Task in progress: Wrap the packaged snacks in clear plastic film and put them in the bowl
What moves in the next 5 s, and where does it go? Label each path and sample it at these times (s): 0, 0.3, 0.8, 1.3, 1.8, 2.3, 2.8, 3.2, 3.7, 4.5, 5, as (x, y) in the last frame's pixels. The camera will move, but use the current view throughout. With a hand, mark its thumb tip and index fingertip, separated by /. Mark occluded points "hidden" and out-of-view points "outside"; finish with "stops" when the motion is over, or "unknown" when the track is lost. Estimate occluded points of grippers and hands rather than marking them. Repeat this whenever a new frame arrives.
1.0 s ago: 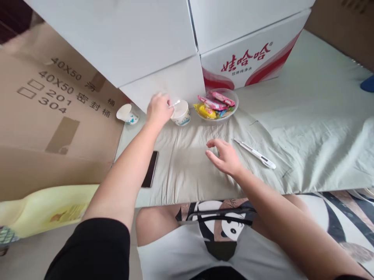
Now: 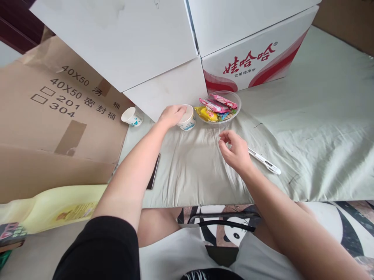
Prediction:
blue snack packets: hidden hidden (146, 111) (146, 111) (148, 110) (142, 121) (149, 142) (189, 156) (193, 153) stops
sheet of clear plastic film: hidden hidden hidden (125, 123) (146, 111) (140, 122) (147, 143) (189, 156) (193, 153) stops
white utility knife: (263, 160) (263, 160) (263, 160) (263, 160) (263, 160) (263, 160) (263, 160) (263, 160) (254, 151) (216, 153) (207, 157)
left hand: (185, 106)/(180, 115) (173, 145)/(163, 153) (165, 160)/(157, 168) (135, 156)/(133, 168) (130, 154)/(131, 168) (124, 158)/(124, 172) (125, 159)/(125, 171) (144, 152)/(140, 165) (189, 156)/(185, 151) (190, 156)/(184, 147) (192, 157)/(189, 152)
right hand: (221, 143)/(219, 139) (220, 145)/(218, 141) (211, 164)/(213, 164) (139, 134)/(138, 132) (144, 119)/(149, 114) (145, 132)/(146, 130) (156, 149)/(154, 144) (195, 152)/(197, 146) (242, 151)/(243, 142) (210, 156)/(208, 150) (204, 160)/(202, 155)

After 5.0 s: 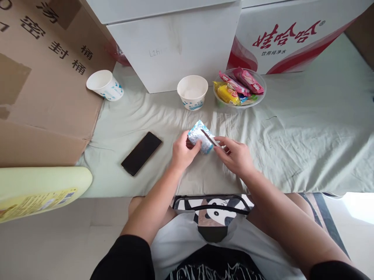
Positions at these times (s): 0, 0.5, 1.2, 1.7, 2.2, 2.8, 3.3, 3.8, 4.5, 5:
blue snack packets: (202, 137) (197, 136) (213, 146) (214, 147) (213, 143) (215, 144) (209, 147) (210, 145) stops
sheet of clear plastic film: (202, 137) (197, 136) (213, 146) (217, 146) (212, 141) (215, 144) (209, 146) (204, 140) (203, 142) (204, 137)
white utility knife: (217, 144) (225, 149) (247, 139) stops
left hand: (201, 141)/(196, 136) (196, 138)/(186, 127) (209, 152)/(207, 139) (205, 147)/(204, 142) (180, 137)/(176, 131) (200, 149)/(196, 157) (198, 148)/(198, 147) (184, 133)/(182, 138) stops
right hand: (216, 147)/(212, 141) (228, 152)/(224, 151) (226, 148)/(214, 138) (241, 143)/(237, 142) (250, 137)/(244, 136) (243, 132)/(239, 130) (216, 156)/(205, 145) (230, 151)/(224, 154) (217, 155)/(210, 146) (214, 164)/(205, 162)

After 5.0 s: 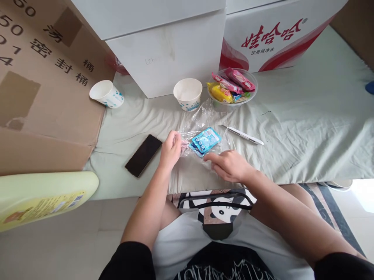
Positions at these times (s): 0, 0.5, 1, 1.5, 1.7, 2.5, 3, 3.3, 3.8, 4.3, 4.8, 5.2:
blue snack packets: (206, 142) (213, 140) (249, 125) (240, 97) (237, 94) stops
sheet of clear plastic film: (202, 135) (203, 137) (206, 144) (214, 131) (138, 122) (153, 133) (191, 161) (211, 150) (206, 145) (200, 141) (198, 137) (199, 150)
left hand: (182, 132)/(181, 139) (192, 133)/(190, 141) (180, 131)/(177, 137) (176, 135)/(174, 139) (176, 133)/(174, 140) (188, 140)/(183, 145) (207, 179)/(202, 178) (193, 146)/(192, 146) (188, 145)/(187, 129) (199, 159)/(195, 153) (194, 158)/(198, 160) (168, 152)/(167, 158)
right hand: (213, 161)/(204, 159) (208, 152)/(210, 132) (244, 126)/(242, 119) (248, 99)/(239, 94) (244, 94)/(234, 85) (236, 111)/(225, 86) (216, 163)/(200, 144) (234, 143)/(233, 143) (227, 146)/(224, 140) (231, 143)/(232, 147) (219, 154)/(218, 148) (218, 174)/(213, 146)

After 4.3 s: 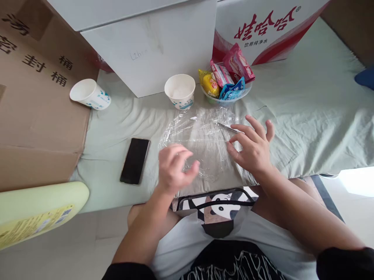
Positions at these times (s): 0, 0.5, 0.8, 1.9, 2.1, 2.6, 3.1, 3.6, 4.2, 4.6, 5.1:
sheet of clear plastic film: (198, 142) (195, 137) (196, 151) (202, 134) (202, 132) (201, 146) (202, 151) (201, 154) (203, 159) (201, 174) (204, 154)
left hand: (197, 160)/(193, 154) (192, 159)/(196, 161) (164, 156)/(163, 162) (168, 146)/(171, 151) (161, 139)/(164, 144) (162, 146)/(164, 147) (169, 143)/(164, 157) (172, 148)/(169, 146) (163, 138)/(163, 141) (172, 142)/(196, 145) (199, 146)/(194, 140)
right hand: (229, 142)/(231, 146) (217, 154)/(216, 147) (218, 175)/(210, 146) (238, 130)/(237, 136) (243, 124)/(239, 130) (237, 129)/(234, 131) (236, 129)/(239, 142) (233, 137)/(230, 130) (199, 198)/(196, 200) (209, 155)/(214, 157) (214, 148)/(220, 135)

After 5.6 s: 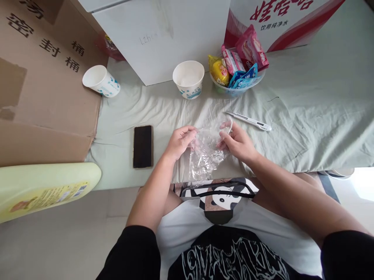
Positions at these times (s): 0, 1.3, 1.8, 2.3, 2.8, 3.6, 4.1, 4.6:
sheet of clear plastic film: (207, 148) (211, 142) (211, 147) (209, 140) (207, 126) (206, 135) (202, 132) (189, 183)
left hand: (201, 131)/(198, 134) (198, 132)/(195, 124) (194, 132)/(193, 132) (196, 131)/(190, 118) (193, 130)/(181, 115) (190, 137)/(189, 137) (186, 136)/(186, 131) (183, 128)/(181, 132)
right hand: (215, 132)/(219, 131) (216, 133)/(225, 131) (225, 127)/(226, 131) (217, 132)/(223, 111) (217, 136)/(221, 124) (217, 136)/(217, 124) (209, 146)/(202, 133) (195, 202)/(194, 204)

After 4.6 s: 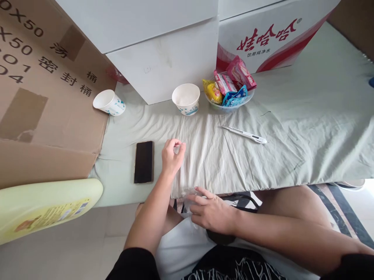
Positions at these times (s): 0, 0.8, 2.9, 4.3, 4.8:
blue snack packets: (235, 97) (235, 97) (235, 97) (300, 99) (316, 95)
sheet of clear plastic film: (190, 199) (206, 163) hidden hidden hidden
clear plastic bowl of snacks: (229, 91) (229, 91) (229, 91) (302, 89) (322, 85)
left hand: (183, 144)/(181, 147) (204, 157)/(203, 158) (190, 108)/(191, 109) (277, 111)/(289, 91) (294, 106)/(307, 86)
right hand: (196, 220)/(195, 223) (209, 155)/(209, 157) (242, 115)/(238, 105) (301, 99)/(298, 101) (316, 97)/(342, 80)

